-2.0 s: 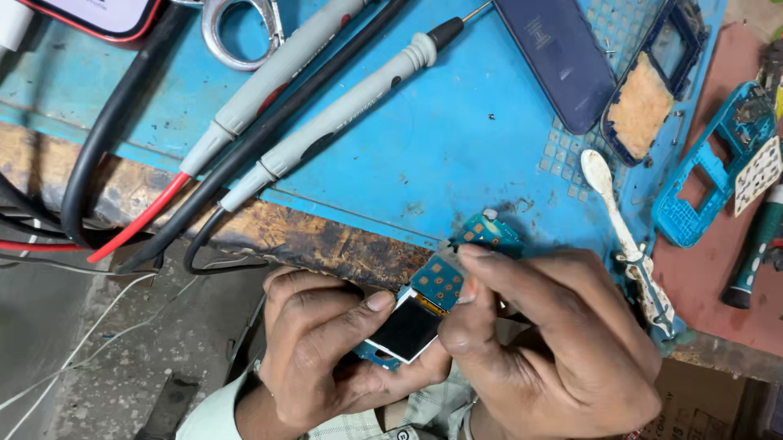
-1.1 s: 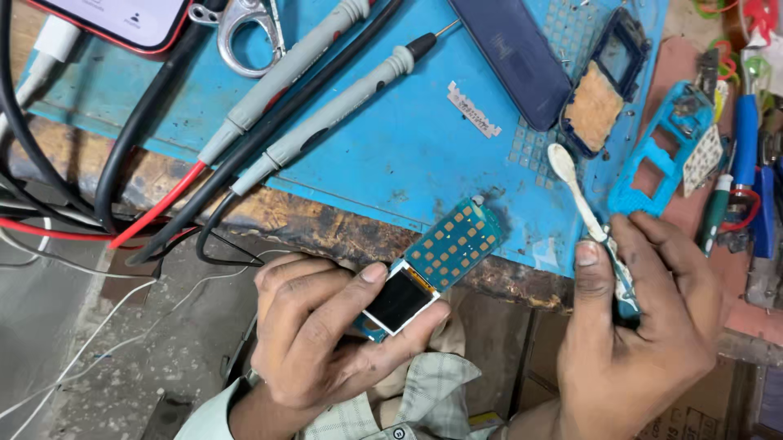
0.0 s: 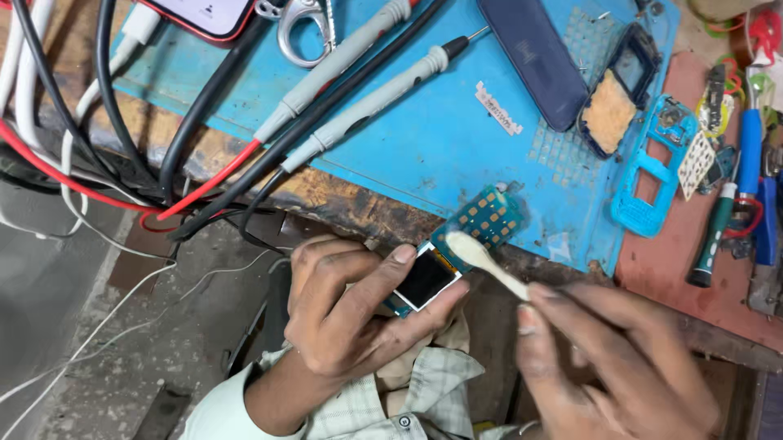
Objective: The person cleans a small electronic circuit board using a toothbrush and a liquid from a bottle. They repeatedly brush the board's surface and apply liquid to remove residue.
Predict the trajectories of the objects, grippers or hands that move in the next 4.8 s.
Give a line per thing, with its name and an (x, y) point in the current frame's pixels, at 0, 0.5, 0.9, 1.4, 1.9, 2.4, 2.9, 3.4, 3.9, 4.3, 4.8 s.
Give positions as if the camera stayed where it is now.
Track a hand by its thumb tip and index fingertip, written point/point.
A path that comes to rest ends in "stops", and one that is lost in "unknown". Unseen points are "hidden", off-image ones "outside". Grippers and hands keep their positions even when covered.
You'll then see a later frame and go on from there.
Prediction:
white toothbrush: (529, 295) (525, 275) (557, 261) (524, 321) (581, 269) (547, 252) (533, 295) (515, 309) (490, 260) (573, 291) (577, 292)
right hand: (503, 286)/(520, 254) (520, 297)/(540, 274) (550, 292)/(573, 274) (520, 327)/(537, 304) (557, 285)/(575, 273) (525, 268)/(550, 252) (530, 312)/(552, 291) (534, 314)/(553, 300) (502, 270)/(531, 249) (554, 294)/(574, 277) (554, 301)/(575, 286)

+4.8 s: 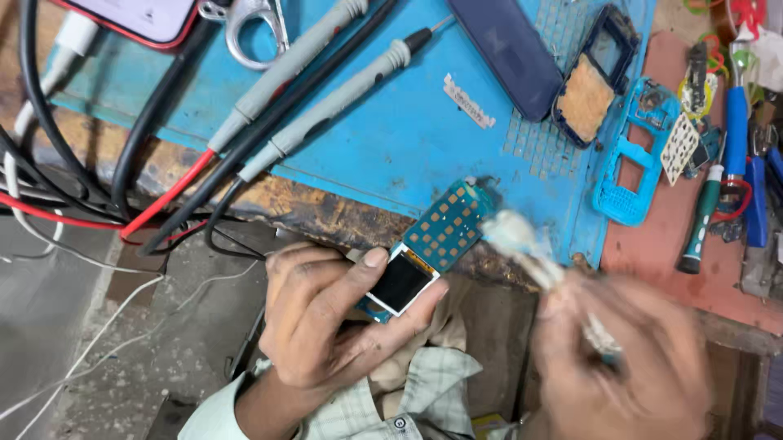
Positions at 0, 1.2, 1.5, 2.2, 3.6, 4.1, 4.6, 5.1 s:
teal phone circuit board with screen: (427, 251) (411, 277) (416, 296) (407, 332) (365, 284) (369, 279) (370, 274) (368, 273)
white toothbrush: (557, 285) (589, 212) (566, 200) stops
half razor blade: (469, 101) (469, 101) (469, 101) (469, 101) (465, 100) (457, 103) (483, 239) (469, 240)
left hand: (437, 282)/(380, 248) (419, 308)/(354, 263) (417, 339)/(358, 273) (420, 365)/(392, 283) (396, 307)/(350, 248) (397, 305)/(349, 245) (394, 291)/(348, 242) (392, 287)/(345, 236)
right hand: (539, 295)/(558, 278) (591, 244)/(624, 223) (479, 325)/(648, 255) (449, 366)/(626, 254) (488, 122)/(528, 0) (476, 134)/(478, 92) (497, 253)/(507, 224) (470, 250)/(495, 222)

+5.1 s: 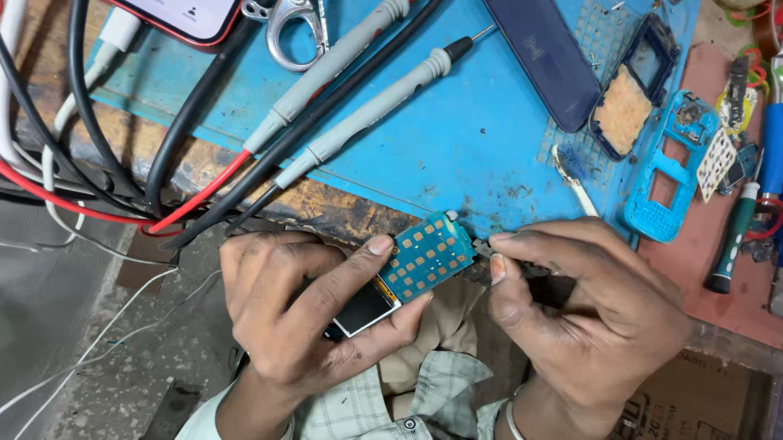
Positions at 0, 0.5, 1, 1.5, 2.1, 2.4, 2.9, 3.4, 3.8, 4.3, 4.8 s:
half razor blade: (488, 248) (480, 249) (479, 251) (477, 256) (474, 258) (475, 252) (475, 258) (472, 257) (471, 256) (471, 257) (474, 250)
right hand: (496, 258)/(522, 233) (487, 256)/(513, 232) (482, 259)/(511, 235) (485, 261)/(509, 236) (476, 267)/(506, 238) (477, 260)/(504, 233) stops

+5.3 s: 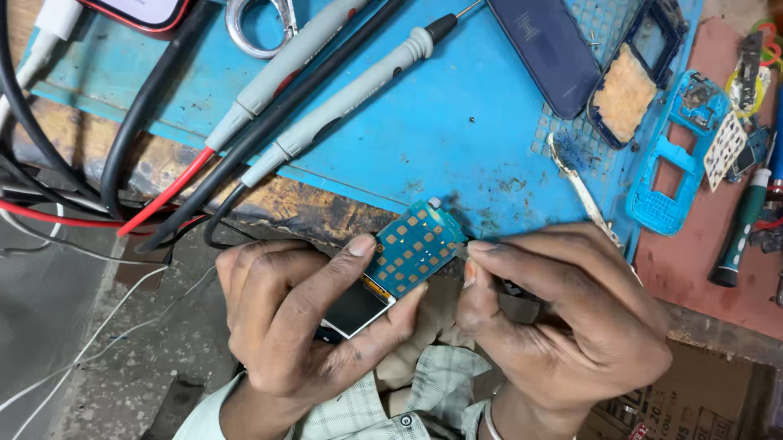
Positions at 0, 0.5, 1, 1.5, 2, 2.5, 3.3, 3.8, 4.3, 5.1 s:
half razor blade: (462, 252) (469, 250) (465, 254) (467, 253) (466, 250) (477, 237) (473, 237) stops
right hand: (464, 260)/(499, 234) (466, 254)/(502, 231) (467, 263)/(499, 242) (470, 258)/(500, 238) (463, 261)/(498, 236) (482, 246)/(512, 224) (479, 247)/(509, 226) (478, 245)/(510, 223) (472, 249)/(507, 217) (471, 240)/(502, 218)

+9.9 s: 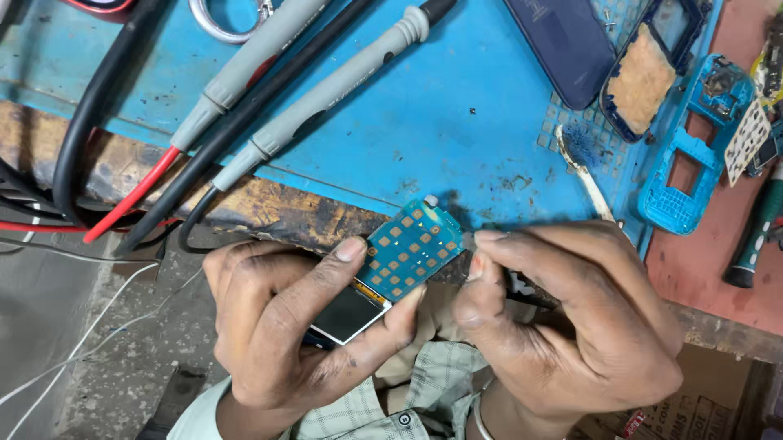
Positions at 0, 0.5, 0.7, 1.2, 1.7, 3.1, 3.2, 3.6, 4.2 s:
half razor blade: (470, 241) (466, 252) (466, 251) (462, 250) (470, 250) (463, 253) (465, 252) (462, 254) (453, 262)
right hand: (467, 256)/(505, 234) (462, 261)/(501, 238) (461, 259)/(502, 235) (456, 265)/(500, 238) (461, 260)/(504, 240) (464, 248)/(499, 236) (457, 262)/(499, 237) (461, 256)/(496, 242) (459, 258)/(489, 243)

